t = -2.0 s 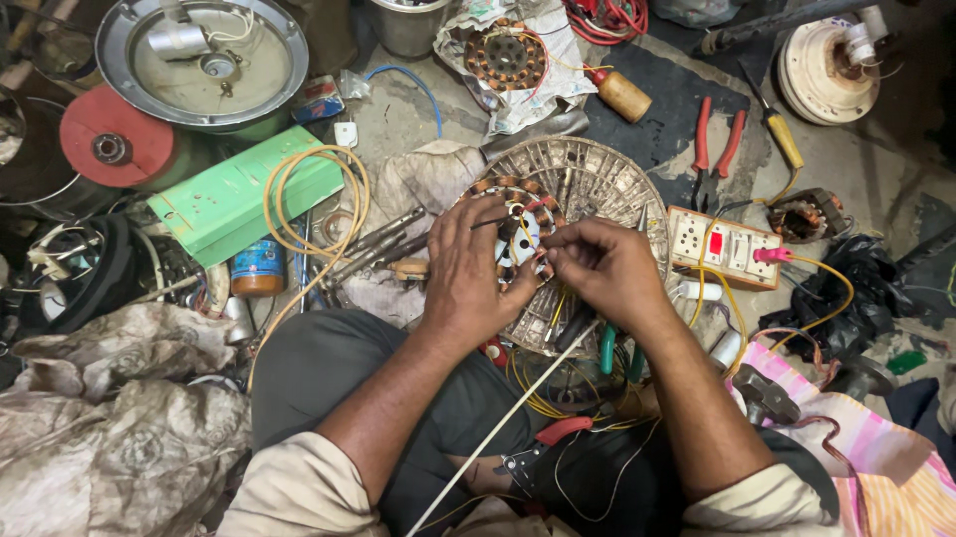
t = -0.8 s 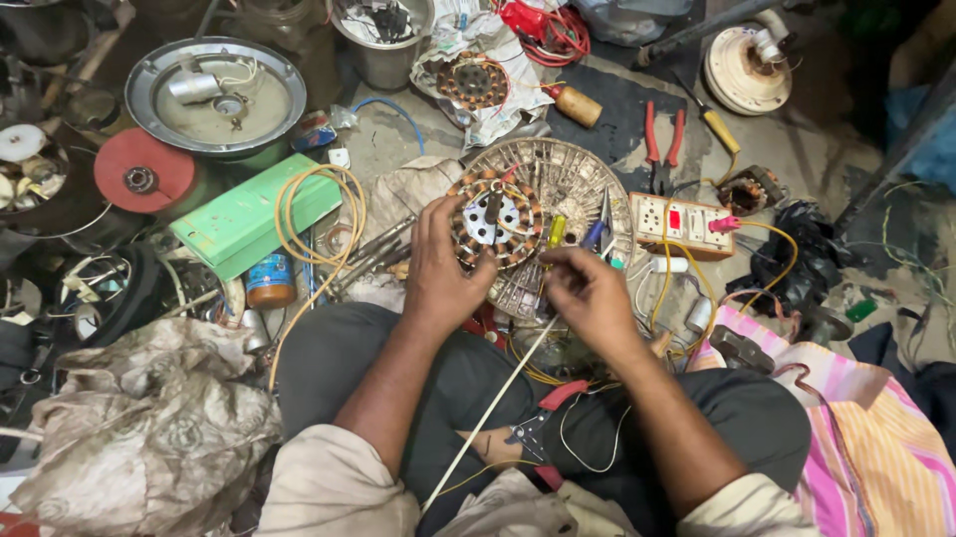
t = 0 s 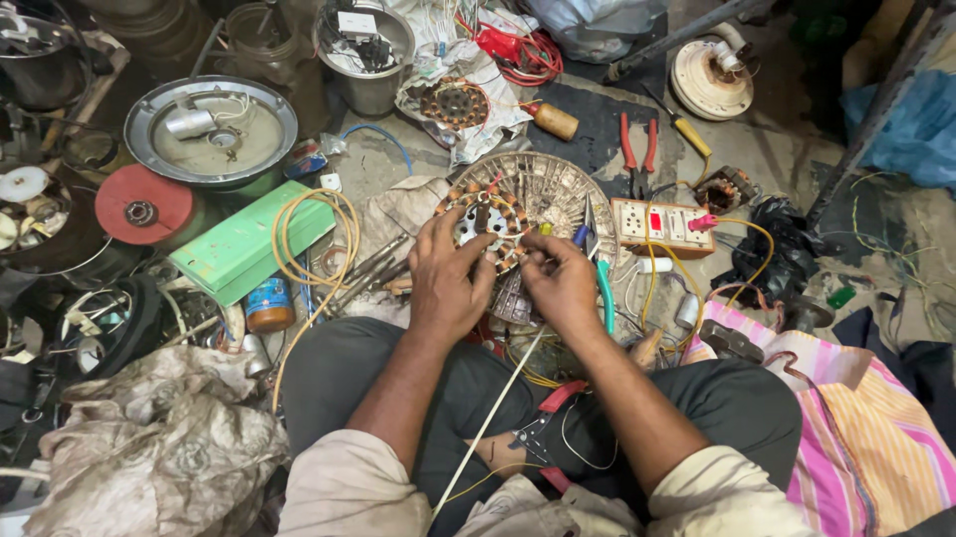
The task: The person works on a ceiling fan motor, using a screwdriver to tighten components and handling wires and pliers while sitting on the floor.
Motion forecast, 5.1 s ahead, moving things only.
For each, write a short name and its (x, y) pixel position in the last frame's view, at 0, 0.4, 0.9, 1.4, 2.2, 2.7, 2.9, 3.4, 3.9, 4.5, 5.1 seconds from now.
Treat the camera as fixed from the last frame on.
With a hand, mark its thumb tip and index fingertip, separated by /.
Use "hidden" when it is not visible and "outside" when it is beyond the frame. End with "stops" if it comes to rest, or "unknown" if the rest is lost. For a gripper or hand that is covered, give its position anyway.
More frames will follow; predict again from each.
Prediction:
yellow tester screwdriver: (545, 231) (545, 231) (545, 231) (545, 231) (545, 231) (545, 231) (545, 231) (545, 231) (546, 235) (613, 250) (655, 220)
left hand: (489, 260)/(491, 236) (491, 261)/(487, 240) (490, 270)/(494, 235) (477, 269)/(483, 237) (504, 265)/(497, 240) (519, 271)/(519, 248) (515, 270)/(513, 241) (495, 265)/(491, 250) (496, 266)/(490, 248) (510, 268)/(506, 249) (496, 256)/(492, 249)
right hand: (531, 259)/(525, 237) (513, 256)/(518, 239) (511, 245)/(513, 244) (582, 246)/(582, 246) (695, 271)/(694, 272) (686, 270)/(686, 274) (686, 272)/(686, 275) (659, 273)/(658, 275) (553, 251)/(535, 236) (631, 264)/(627, 243) (663, 247)/(662, 230)

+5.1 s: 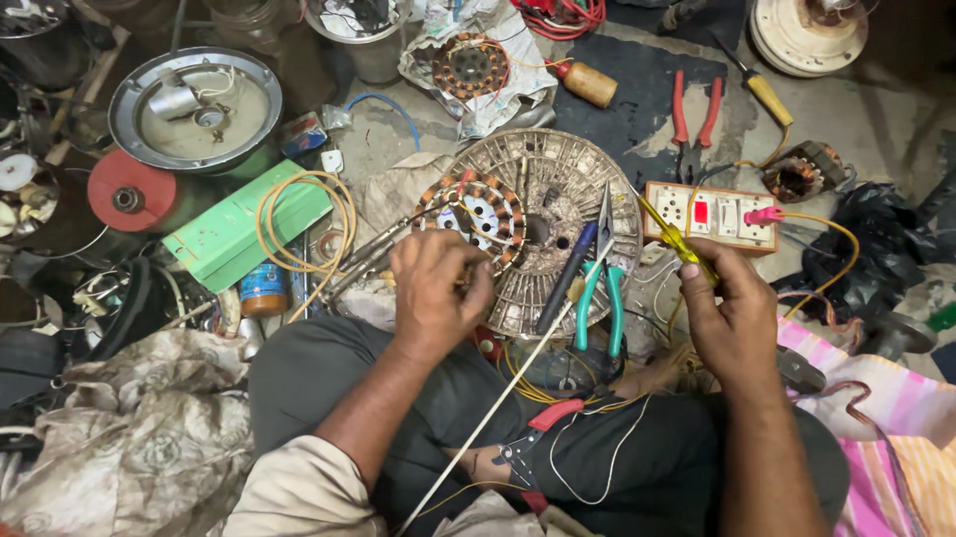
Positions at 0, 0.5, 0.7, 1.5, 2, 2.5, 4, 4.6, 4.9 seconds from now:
yellow tester screwdriver: (672, 239) (656, 242) (655, 251) (649, 276) (625, 280) (557, 274) (521, 250) stops
left hand: (484, 267)/(477, 259) (504, 275)/(500, 259) (501, 270)/(494, 262) (484, 290)/(475, 255) (504, 268)/(496, 261) (507, 270)/(501, 270) (509, 264)/(507, 250) stops
right hand: (688, 266)/(690, 243) (681, 269)/(680, 245) (677, 272)/(676, 249) (654, 280)/(660, 263) (635, 280)/(642, 263) (551, 275)/(562, 240) (586, 277)/(595, 274) (534, 262)/(539, 251) (528, 256)/(532, 252)

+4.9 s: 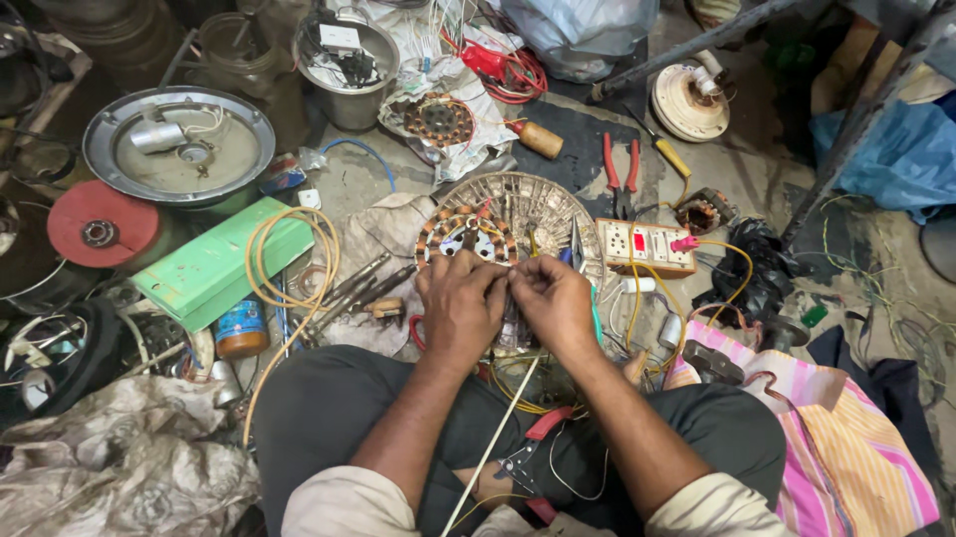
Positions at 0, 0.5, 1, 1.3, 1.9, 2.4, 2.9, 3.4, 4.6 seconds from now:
right hand: (512, 276)/(513, 273) (556, 271)/(554, 258) (509, 282)/(511, 272) (509, 276)/(511, 249) (511, 283)/(509, 266) (524, 281)/(535, 254) (516, 284)/(517, 270) (559, 269)/(555, 259) (546, 270)/(547, 264)

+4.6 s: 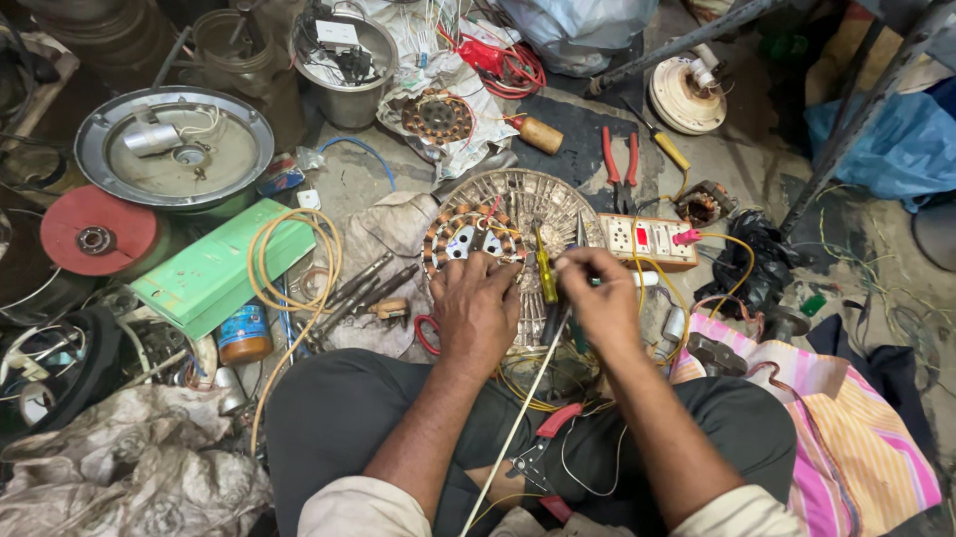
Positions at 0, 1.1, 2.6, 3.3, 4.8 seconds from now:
round fan stator with copper coils: (475, 248) (474, 248) (478, 243) (476, 241) (504, 255)
left hand: (515, 295)/(516, 267) (515, 300)/(515, 266) (519, 291)/(520, 263) (519, 291)/(518, 260) outside
right hand: (562, 266)/(562, 259) (531, 282)/(533, 271) (567, 283)/(568, 259) (530, 276)/(534, 267) outside

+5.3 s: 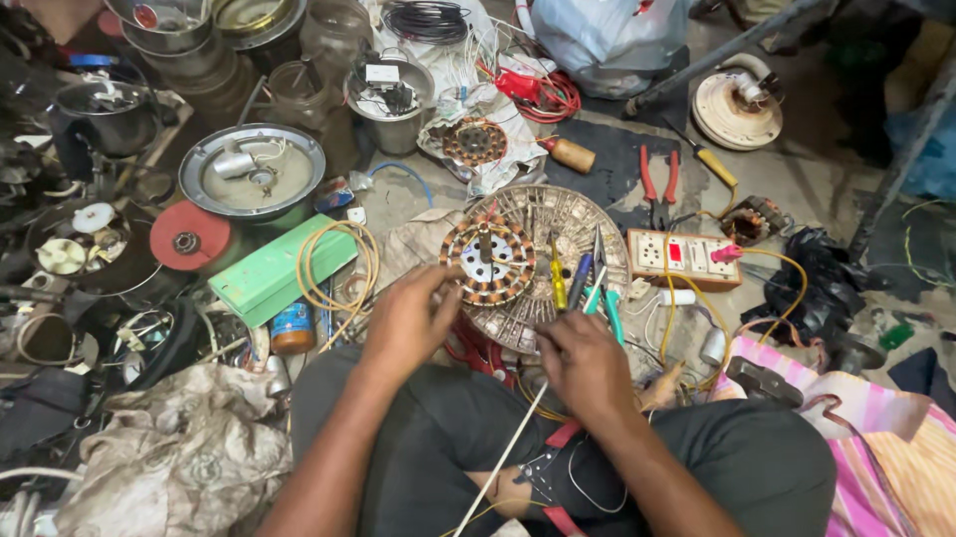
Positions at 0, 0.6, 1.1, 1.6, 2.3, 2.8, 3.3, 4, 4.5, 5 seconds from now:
left hand: (454, 295)/(454, 277) (447, 264)/(448, 252) (471, 310)/(457, 271) (480, 291)/(475, 284) (488, 293)/(479, 281) (533, 279)/(521, 274) (526, 281)/(522, 266) (443, 246)/(443, 242) (445, 243)/(443, 241) (447, 252)/(439, 236)
right hand: (542, 343)/(542, 331) (537, 337)/(533, 317) (777, 415)/(789, 410) (763, 425)/(771, 421) (757, 413)/(767, 414) (753, 415)/(762, 412) (751, 413)/(760, 411) (527, 299)/(543, 278) (554, 268)/(561, 263) (907, 375)/(914, 359)

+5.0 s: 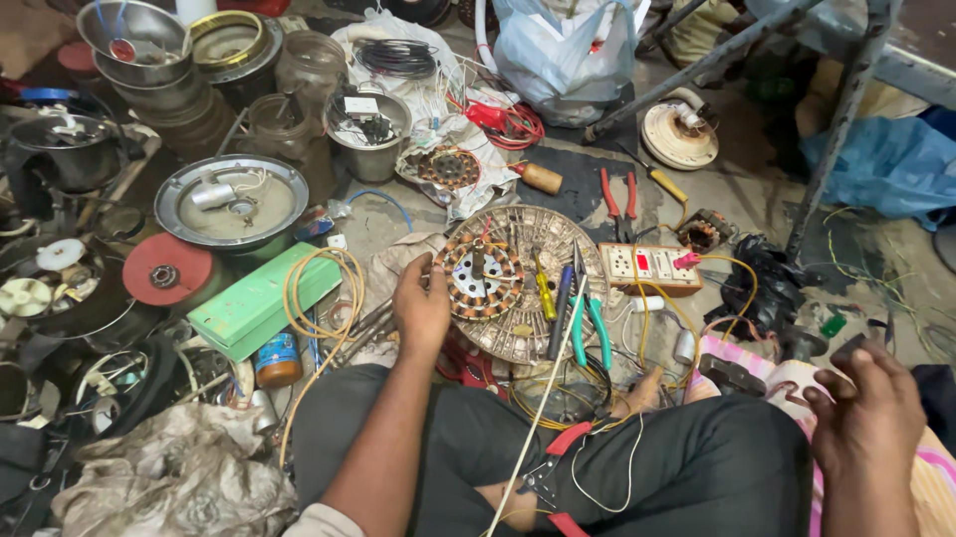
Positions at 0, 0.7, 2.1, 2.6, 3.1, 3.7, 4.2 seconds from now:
left hand: (437, 269)/(428, 254) (429, 263)/(427, 256) (481, 306)/(476, 294) (488, 291)/(487, 284) (487, 285)/(481, 277) (490, 291)/(483, 284) (448, 282)/(434, 261)
right hand: (854, 354)/(858, 341) (535, 258)/(533, 245) (592, 342)/(587, 331) (547, 365)/(541, 352) (545, 310)/(542, 287) (522, 292)/(522, 282) (500, 284)/(503, 268)

